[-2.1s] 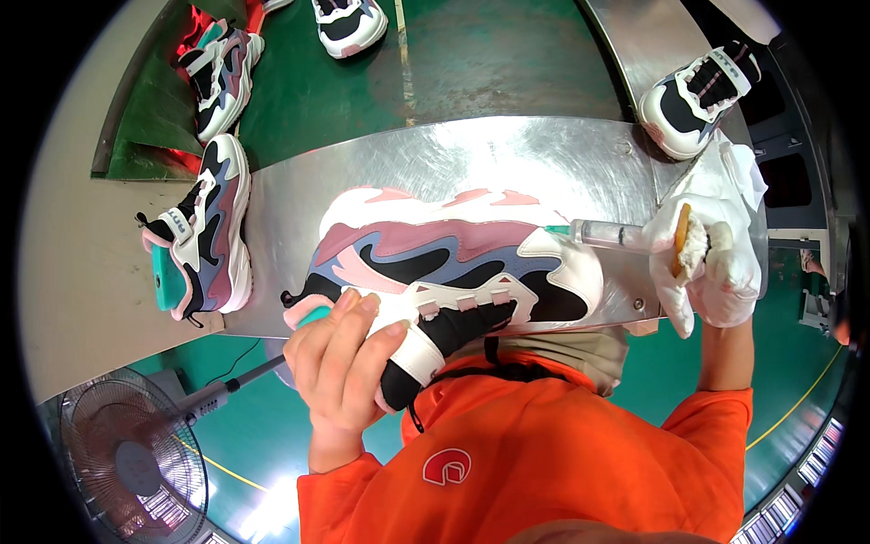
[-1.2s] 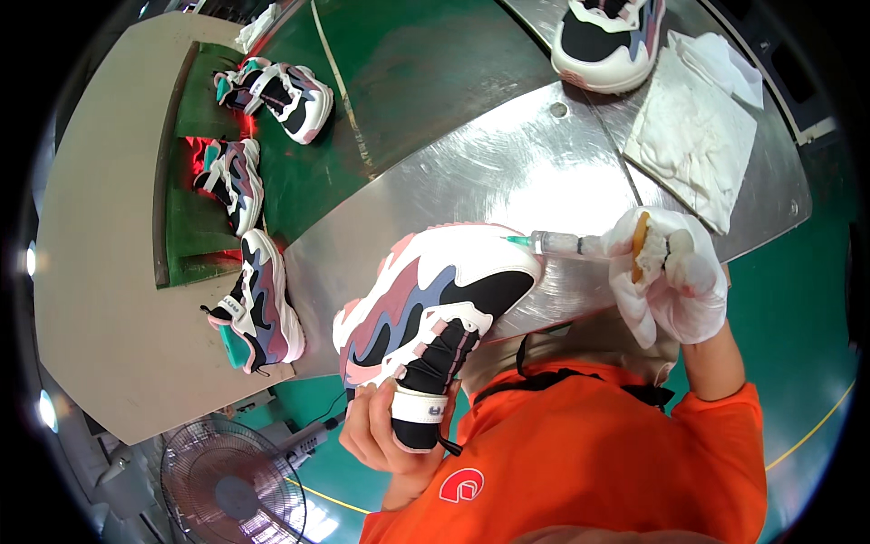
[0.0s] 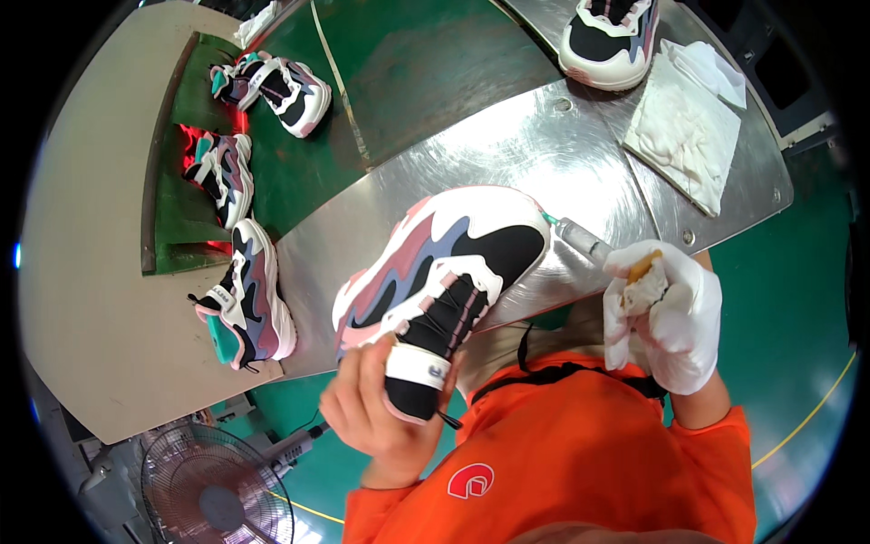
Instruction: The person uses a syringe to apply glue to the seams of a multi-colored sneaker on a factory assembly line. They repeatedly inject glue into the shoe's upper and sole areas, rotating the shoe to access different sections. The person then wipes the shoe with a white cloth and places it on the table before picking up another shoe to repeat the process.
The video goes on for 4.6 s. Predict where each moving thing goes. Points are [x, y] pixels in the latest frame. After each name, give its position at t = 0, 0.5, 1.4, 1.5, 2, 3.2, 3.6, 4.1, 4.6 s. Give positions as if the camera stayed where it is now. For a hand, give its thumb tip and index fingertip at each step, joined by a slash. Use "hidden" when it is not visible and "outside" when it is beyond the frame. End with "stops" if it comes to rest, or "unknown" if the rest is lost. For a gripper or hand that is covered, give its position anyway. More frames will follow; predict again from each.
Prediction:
multi-colored sneaker with teal last: [438, 286] [427, 236] [408, 229] [406, 232] [414, 258] [479, 287] [463, 246] [458, 250] [468, 249]
glue syringe with teal tip: [587, 243] [556, 232] [552, 223] [554, 227] [673, 167] [543, 135] [492, 138] [511, 175] [590, 212]
left hand: [446, 357]/[382, 340] [401, 287]/[348, 249] [360, 236]/[330, 222] [364, 243]/[332, 225] [475, 197]/[469, 144] [427, 218]/[409, 105] [342, 186]/[347, 123] [330, 186]/[344, 155] [334, 184]/[342, 159]
right hand: [638, 335]/[605, 267] [571, 347]/[564, 269] [558, 337]/[554, 266] [577, 336]/[558, 264] [651, 250]/[667, 197] unknown

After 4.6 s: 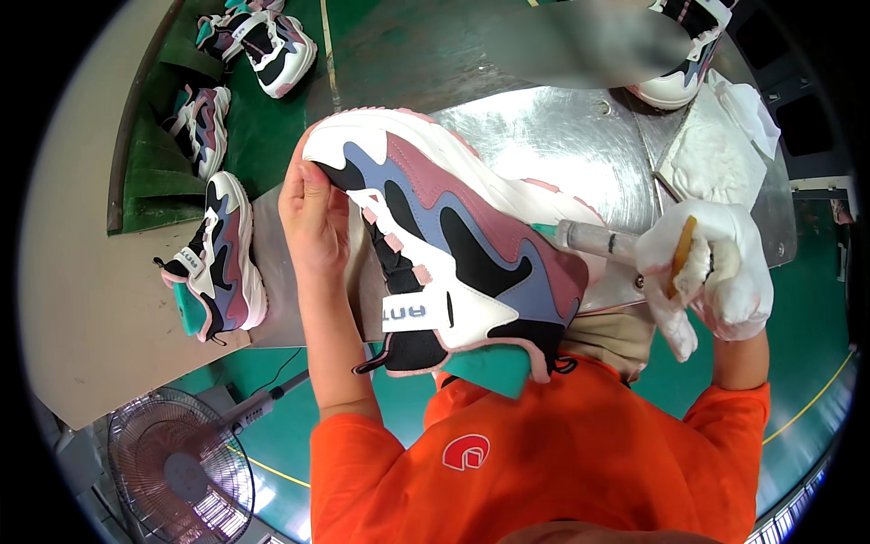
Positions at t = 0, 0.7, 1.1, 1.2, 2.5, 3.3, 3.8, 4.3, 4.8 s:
multi-colored sneaker with teal last: [449, 245] [442, 232] [417, 208] [411, 202] [444, 244] [472, 252] [486, 254] [523, 254] [461, 236]
glue syringe with teal tip: [595, 241] [637, 242] [633, 237] [632, 236] [628, 241] [634, 257] [624, 286] [694, 245] [651, 133]
left hand: [306, 159]/[322, 127] [313, 129]/[348, 139] [317, 173]/[338, 161] [289, 181]/[323, 167] [382, 330]/[405, 317] [449, 378]/[457, 356] [470, 382]/[473, 360] [535, 301]/[493, 237] [427, 266]/[400, 187]
right hand: [707, 287]/[650, 253] [707, 313]/[664, 265] [678, 318]/[657, 268] [670, 319]/[652, 269] [635, 355]/[632, 282] [642, 344]/[630, 278] [598, 393]/[610, 325] [635, 346]/[672, 292] [604, 280]/[627, 183]

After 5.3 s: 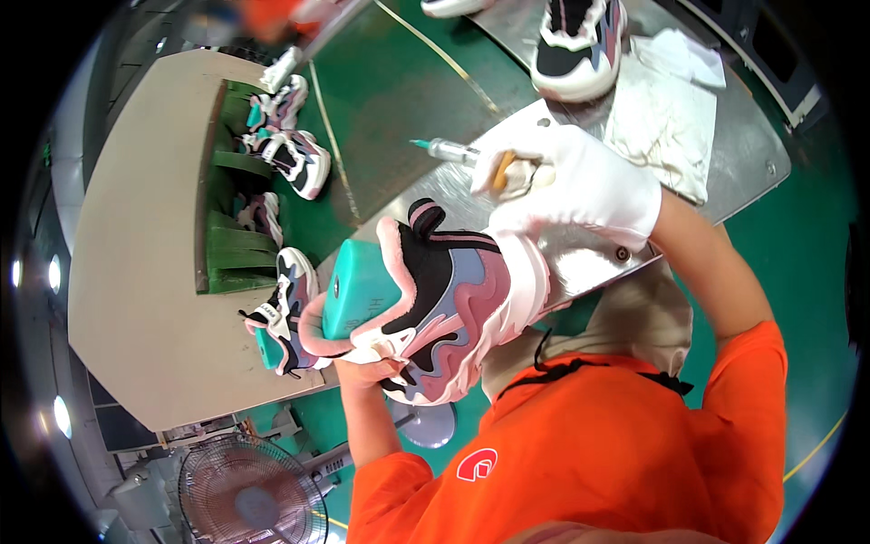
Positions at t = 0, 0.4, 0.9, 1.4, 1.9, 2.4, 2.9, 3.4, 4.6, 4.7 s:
multi-colored sneaker with teal last: [428, 302] [417, 275] [425, 260] [409, 234] [451, 258] [456, 278] [461, 274] [461, 264] [337, 143] [337, 143]
multi-colored sneaker with teal last: [455, 5] [455, 5] [455, 5] [455, 5] [455, 5] [455, 5] [455, 5] [455, 5] outside outside
glue syringe with teal tip: [459, 154] [487, 88] outside [496, 29] [509, 125] [527, 172] [525, 167] [544, 176] [672, 144] [671, 136]
left hand: [400, 344]/[340, 266] [412, 336]/[331, 311] [434, 323]/[361, 303] [364, 275]/[353, 246] [399, 280]/[397, 250] [418, 292]/[416, 262] [423, 289]/[416, 261] [430, 277]/[416, 249] outside [495, 3]/outside
right hand: [499, 224]/[483, 186] [488, 204]/[487, 117] [394, 47]/outside [528, 136]/[489, 66] [565, 194]/[514, 167] [569, 227]/[526, 198] [573, 224]/[528, 198] [579, 239]/[539, 202] [632, 217]/[650, 176] [630, 211]/[648, 170]

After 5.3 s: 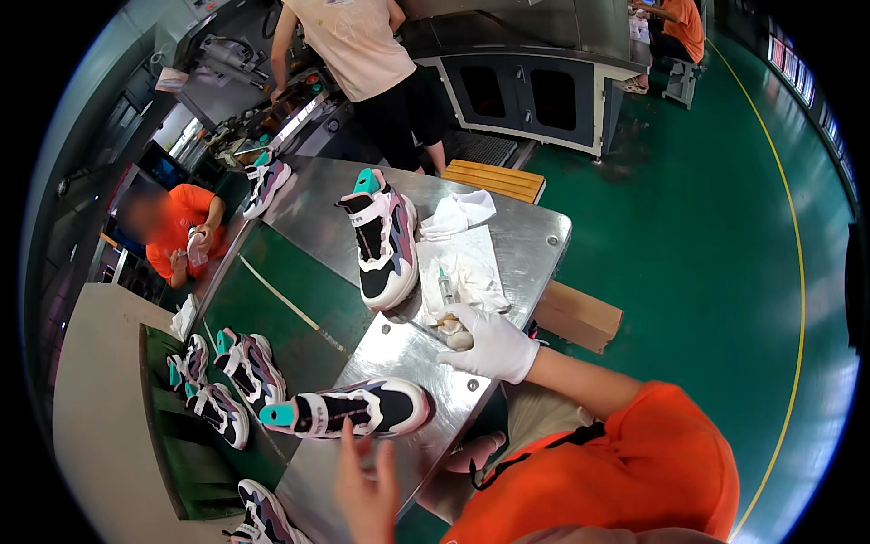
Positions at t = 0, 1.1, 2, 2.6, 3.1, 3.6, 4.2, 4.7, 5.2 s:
multi-colored sneaker with teal last: [351, 411] [336, 484] [336, 484] [334, 482] [335, 479] [335, 476] [340, 471] [341, 462] [347, 457]
glue syringe with teal tip: [447, 294] [305, 461] [319, 452] [324, 440] [325, 431] [329, 423] [333, 412] [346, 397] [365, 386]
left hand: [375, 447]/[318, 423] [356, 508]/[346, 503] [354, 509]/[347, 504] [352, 517]/[348, 499] [351, 506]/[340, 499] [349, 505]/[338, 498] [347, 504]/[340, 499] [343, 507]/[331, 498] [351, 508]/[332, 495]
right hand: [442, 356]/[444, 320] [288, 435]/[318, 435] [296, 435]/[326, 423] [302, 424]/[327, 414] [307, 413]/[328, 405] [317, 406]/[334, 399] [330, 394]/[341, 392] [354, 376]/[359, 379] [372, 355]/[395, 367]

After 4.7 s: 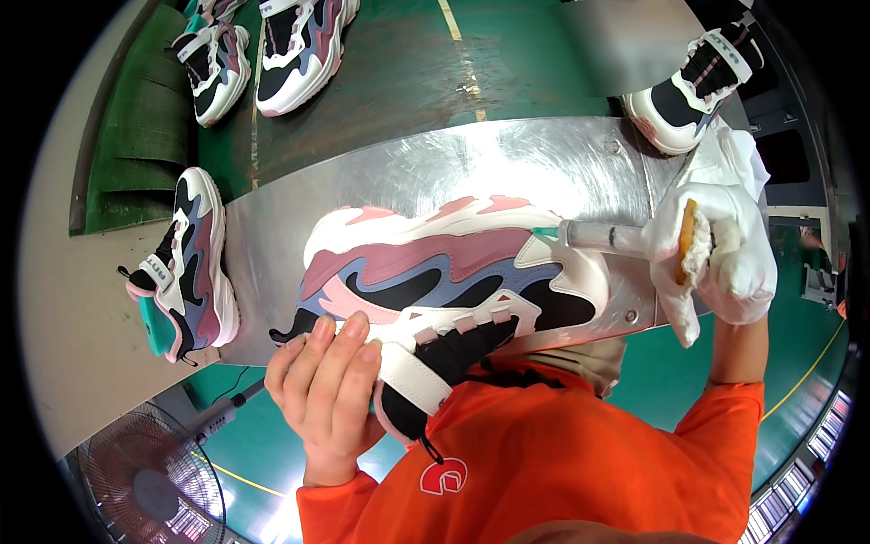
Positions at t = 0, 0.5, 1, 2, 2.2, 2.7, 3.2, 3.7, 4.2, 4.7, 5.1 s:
multi-colored sneaker with teal last: [442, 288] [452, 289] [457, 295] [471, 294] [482, 286] [488, 231] [468, 210] [478, 211] [466, 243] [522, 384] [649, 391]
glue syringe with teal tip: [602, 237] [641, 257] [644, 261] [659, 299] [650, 285] [619, 254] [625, 239] [653, 227] [732, 211] hidden [744, 254]
left hand: [374, 356]/[374, 345] [395, 375]/[382, 342] [424, 384]/[399, 370] [434, 382]/[420, 359] [428, 369]/[412, 324] [425, 306]/[384, 220] [393, 239]/[359, 151] [419, 264]/[378, 168] [586, 225]/[564, 184] [590, 341]/[596, 190] [655, 348]/[715, 223]
right hand: [716, 292]/[645, 237] [746, 298]/[673, 268] [713, 299]/[670, 279] [680, 378]/[666, 329] [653, 388]/[654, 324] [614, 369]/[628, 298] [609, 363]/[632, 287] [636, 346]/[657, 275] [681, 266]/[708, 225] [704, 25]/[739, 5] [728, 275]/[733, 243]

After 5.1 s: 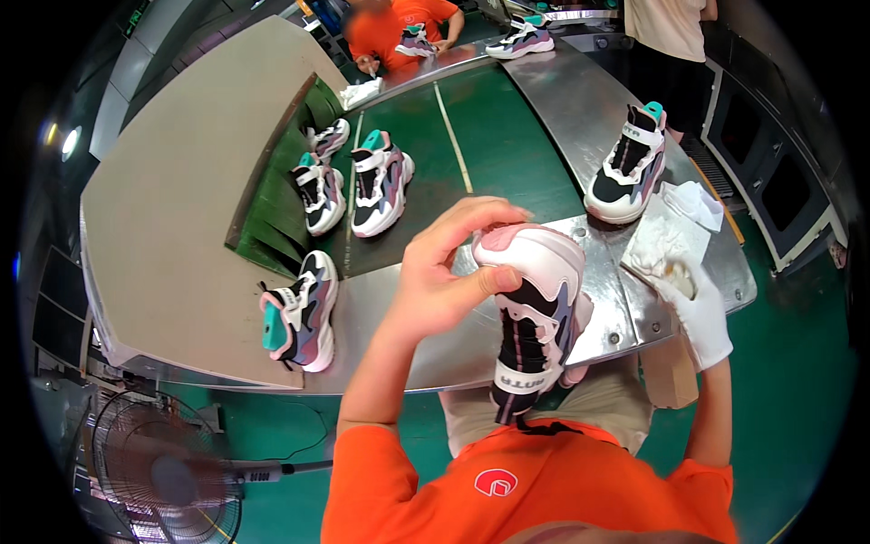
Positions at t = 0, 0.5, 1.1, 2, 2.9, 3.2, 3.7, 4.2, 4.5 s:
multi-colored sneaker with teal last: [533, 310] [562, 276] [554, 292] [541, 263] [488, 286] [490, 297] [486, 307] stops
glue syringe with teal tip: [673, 265] [628, 94] [678, 270] [608, 190] [525, 231] [541, 249] [565, 276] [593, 289] [602, 289]
left hand: [516, 277]/[513, 217] [573, 230]/[565, 180] [555, 260]/[555, 195] [536, 203]/[537, 163] [414, 218]/[423, 202] [411, 222]/[422, 207] [409, 226]/[419, 212] [408, 226]/[418, 216] [404, 228]/[420, 223]
right hand: [662, 286]/[664, 264] [704, 162]/[632, 127] [683, 301]/[682, 279] [728, 217]/[644, 191] [584, 253]/[554, 248] [601, 269]/[570, 261] [621, 300]/[594, 286] [654, 321]/[620, 298] [662, 316]/[627, 300]

